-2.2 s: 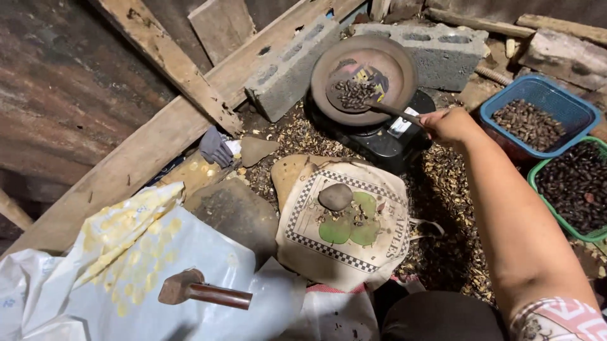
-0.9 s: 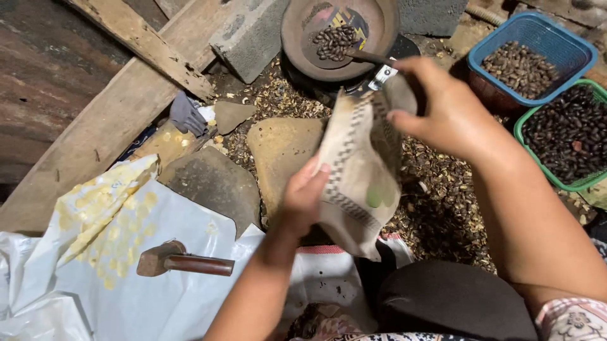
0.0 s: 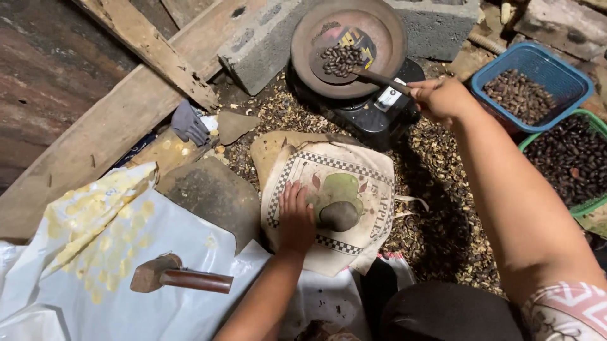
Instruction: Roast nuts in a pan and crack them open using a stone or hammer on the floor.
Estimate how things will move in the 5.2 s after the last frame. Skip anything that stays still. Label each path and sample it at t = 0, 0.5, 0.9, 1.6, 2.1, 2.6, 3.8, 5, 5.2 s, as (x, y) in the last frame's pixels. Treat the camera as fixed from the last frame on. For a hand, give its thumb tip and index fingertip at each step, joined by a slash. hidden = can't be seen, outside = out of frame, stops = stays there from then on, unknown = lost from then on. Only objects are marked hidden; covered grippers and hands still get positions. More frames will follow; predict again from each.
metal skimmer with wooden handle: (362, 73) (361, 70) (365, 77) (364, 62) (357, 69) (357, 148) (538, 157) (568, 174) (571, 179)
scoop of roasted nuts: (341, 60) (339, 54) (348, 58) (346, 40) (337, 43) (330, 132) (308, 181) stops
left hand: (310, 204)/(304, 187) (308, 204)/(302, 186) (307, 204)/(301, 186) (306, 204)/(300, 185) (305, 204)/(298, 185) (318, 207)/(289, 183) (315, 224)/(298, 198) (311, 237)/(294, 206) (310, 237)/(294, 206)
right hand: (414, 91)/(406, 91) (415, 96)/(403, 91) (420, 100)/(410, 96) (425, 96)/(417, 88) (418, 106)/(410, 98) (430, 181)/(425, 166) (507, 228)/(522, 215) (549, 219)/(550, 207) (551, 223)/(551, 210)

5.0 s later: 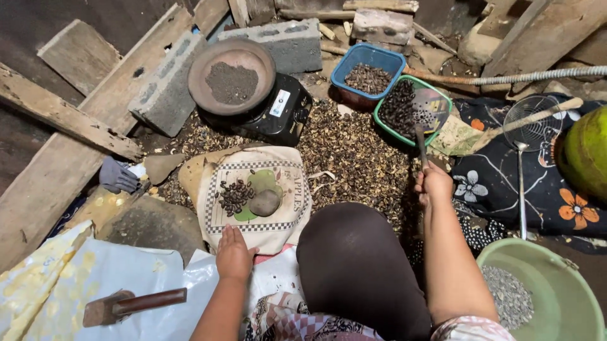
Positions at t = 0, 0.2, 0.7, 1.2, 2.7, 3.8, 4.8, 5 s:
metal skimmer with wooden handle: (419, 131) (423, 134) (425, 131) (347, 95) (236, 84) (166, 95) stops
round grey stone: (264, 203) (264, 203) (264, 203) (264, 203) (264, 203) (244, 175) (243, 167) (241, 180)
scoop of dark raw nuts: hidden hidden (413, 111) (331, 75) (222, 105) stops
left hand: (257, 252)/(234, 229) (257, 252)/(234, 229) (258, 253)/(235, 229) (250, 253)/(239, 233) (245, 248)/(237, 232) (243, 187)/(235, 179) (234, 187)/(229, 179) (239, 190)/(236, 186)
right hand: (426, 168)/(426, 160) (430, 171)/(428, 162) (442, 171)/(440, 162) (389, 130)/(383, 121) (289, 110)/(286, 103) (253, 182)/(247, 167) (243, 173)/(243, 163) (244, 186)/(244, 174)

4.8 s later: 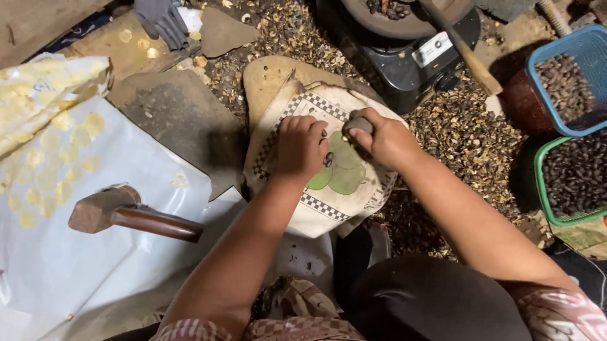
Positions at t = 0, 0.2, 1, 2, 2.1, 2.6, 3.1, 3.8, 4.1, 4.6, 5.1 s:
round grey stone: (358, 129) (345, 143) (341, 145) (347, 149) (353, 134) (347, 125) (362, 129) (352, 120) (330, 127) (346, 111) (346, 119)
left hand: (326, 140)/(327, 127) (327, 143)/(327, 137) (322, 144)/(320, 137) (327, 139)/(326, 139) (333, 138)/(332, 134) (332, 173)/(330, 163) (334, 133)/(336, 131) (322, 125)/(326, 120) (288, 139)/(295, 131) (299, 133)/(304, 125) (327, 131)/(326, 125)
right hand: (350, 133)/(356, 116) (341, 148)/(346, 131) (335, 153)/(337, 137) (340, 155)/(347, 135) (345, 146)/(354, 126) (342, 125)/(350, 108) (353, 136)/(364, 116) (348, 128)/(359, 109) (333, 137)/(341, 115) (342, 118)/(351, 94) (342, 130)/(355, 104)

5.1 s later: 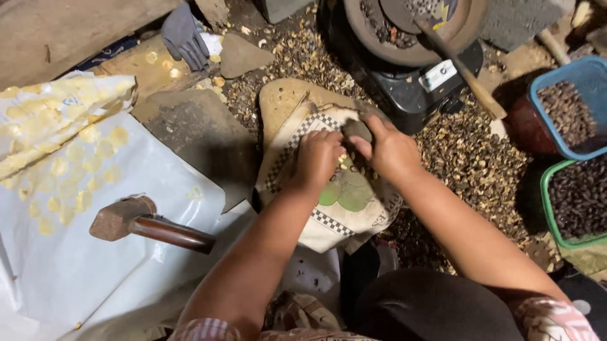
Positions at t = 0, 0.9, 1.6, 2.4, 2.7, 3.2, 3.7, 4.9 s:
round grey stone: (357, 133) (371, 102) (357, 171) (338, 180) (344, 171) (366, 179) (372, 186) (433, 175)
left hand: (337, 144)/(337, 138) (340, 186)/(346, 177) (331, 203)/(329, 195) (340, 211)/(319, 182) (340, 207)/(312, 170) (324, 186)/(320, 177) (349, 201)/(329, 166) (342, 204)/(337, 181)
right hand: (352, 143)/(365, 119) (360, 114)/(372, 99) (353, 174)/(364, 154) (336, 188)/(343, 166) (339, 174)/(350, 157) (359, 181)/(371, 165) (365, 187)/(379, 170) (425, 171)/(444, 166)

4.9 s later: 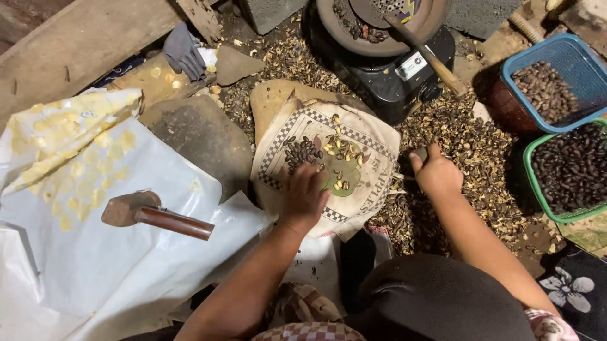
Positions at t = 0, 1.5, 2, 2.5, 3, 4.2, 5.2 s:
round grey stone: (418, 157) (410, 145) stops
handful of yellow kernels: (341, 151) (341, 151) (341, 151) hidden hidden (276, 180) (290, 177)
left hand: (331, 193)/(323, 170) (276, 161)/(285, 154) (303, 180)/(305, 174) (300, 162)/(300, 161) (307, 167)/(305, 160) (269, 158)/(275, 160) (290, 153)/(299, 159)
right hand: (411, 154)/(429, 148) (337, 115)/(339, 120) (330, 146)/(330, 138) (342, 157)/(343, 152) (326, 146)/(323, 145) (329, 158)/(324, 150) (340, 167)/(341, 160)

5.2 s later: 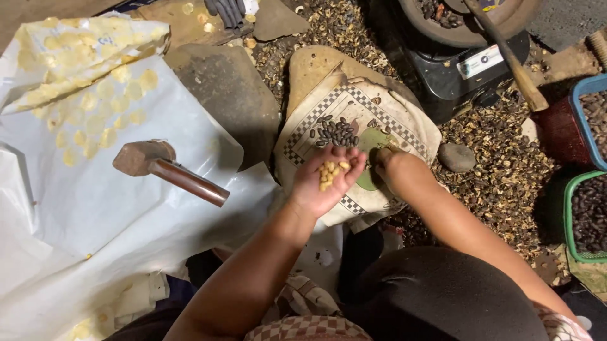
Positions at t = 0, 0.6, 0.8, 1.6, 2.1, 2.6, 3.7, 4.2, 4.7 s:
short hammer with brown handle: (165, 169) (165, 169) (165, 169) (154, 173) (112, 163) (120, 162) (93, 174) (99, 190) (84, 193)
handful of yellow kernels: (331, 173) (309, 160) (197, 151) hidden hidden hidden hidden hidden hidden
left hand: (333, 147)/(342, 155) (301, 137)/(318, 142) (192, 129)/(212, 139) (131, 166)/(123, 164) (134, 168)/(124, 166) (113, 192)/(104, 188) (112, 189)/(103, 180) (102, 202)/(80, 194) (97, 208)/(89, 198)
right hand: (378, 170)/(380, 163) (414, 138)/(425, 122) (337, 151)/(340, 133) (185, 169)/(195, 150) (147, 157)/(159, 140) (151, 161)/(162, 140) (128, 171)/(140, 150) (131, 183)/(138, 162) (120, 187)/(124, 164)

